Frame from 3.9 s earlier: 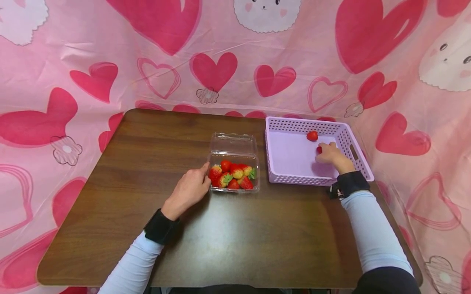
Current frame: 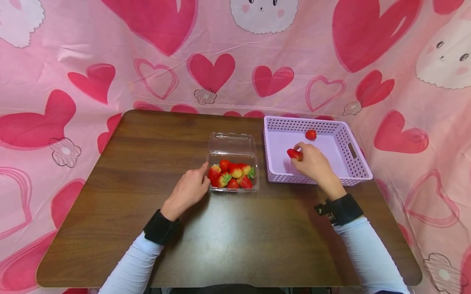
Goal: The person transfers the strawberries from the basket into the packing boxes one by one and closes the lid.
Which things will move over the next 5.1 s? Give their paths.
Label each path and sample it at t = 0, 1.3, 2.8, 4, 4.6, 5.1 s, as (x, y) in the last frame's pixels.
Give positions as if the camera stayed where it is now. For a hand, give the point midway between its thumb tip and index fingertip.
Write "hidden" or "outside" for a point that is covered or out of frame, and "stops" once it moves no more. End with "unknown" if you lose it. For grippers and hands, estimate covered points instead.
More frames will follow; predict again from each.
large red strawberry: (294, 154) (282, 156) (262, 166) (246, 178) (241, 180) (240, 181)
right hand: (296, 155) (284, 157) (261, 169) (245, 181) (239, 184) (238, 184)

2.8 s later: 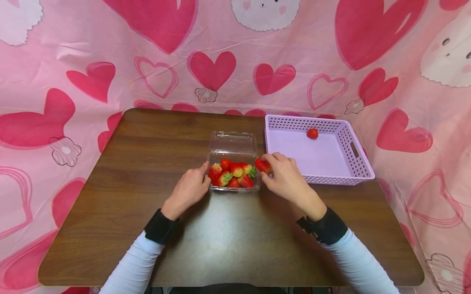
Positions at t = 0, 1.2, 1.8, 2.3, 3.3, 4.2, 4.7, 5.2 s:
large red strawberry: (263, 166) (247, 177) (242, 180) stops
right hand: (261, 169) (246, 181) (240, 183) (239, 183) (247, 178) (277, 145) (288, 134) (301, 128)

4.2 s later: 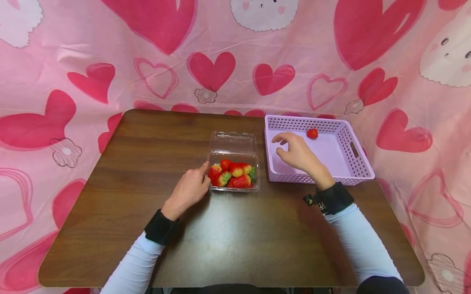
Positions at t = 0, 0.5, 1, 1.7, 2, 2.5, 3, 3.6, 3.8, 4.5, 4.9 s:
small red strawberry: (312, 134) (312, 134) (311, 133) (310, 133) (310, 133) (311, 133) (312, 141) (311, 144) stops
right hand: (277, 145) (287, 134) (300, 128) (310, 129) (313, 131) (314, 132) (315, 136) (314, 143) stops

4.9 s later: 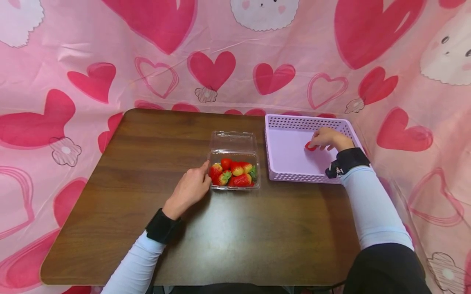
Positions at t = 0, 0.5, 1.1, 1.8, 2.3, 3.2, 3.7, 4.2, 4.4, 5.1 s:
small red strawberry: (311, 146) (308, 144) (302, 143) (293, 146) (287, 147) (279, 150) (273, 151) (263, 154) (259, 155) (250, 159)
right hand: (313, 144) (310, 143) (304, 143) (295, 144) (291, 146) (283, 150) (276, 151) (265, 154) (261, 156) (250, 161)

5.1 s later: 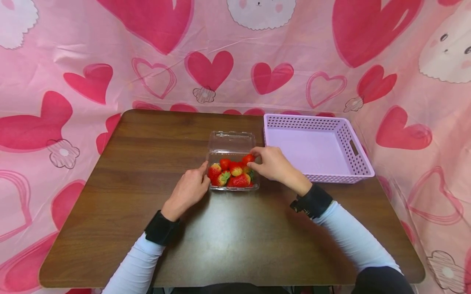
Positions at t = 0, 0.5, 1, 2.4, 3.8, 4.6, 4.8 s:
small red strawberry: (249, 159) (244, 161) (239, 160) (226, 161) stops
clear plastic clamshell box: (233, 167) (233, 167) (233, 167) (224, 168) (220, 169) (219, 167) (219, 165)
left hand: (206, 170) (206, 170) (205, 171) (198, 172) (194, 158) stops
right hand: (248, 161) (244, 162) (239, 162) (240, 165) (246, 154) stops

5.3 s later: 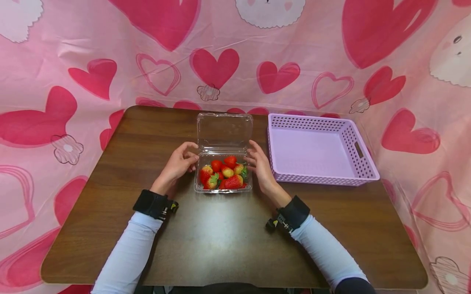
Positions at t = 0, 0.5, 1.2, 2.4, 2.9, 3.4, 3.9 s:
clear plastic clamshell box: (224, 164) (225, 167) (224, 174) (224, 176) (224, 174) stops
left hand: (197, 153) (197, 154) (196, 155) (197, 167) (195, 174) stops
right hand: (251, 146) (253, 144) (249, 157) (252, 181) stops

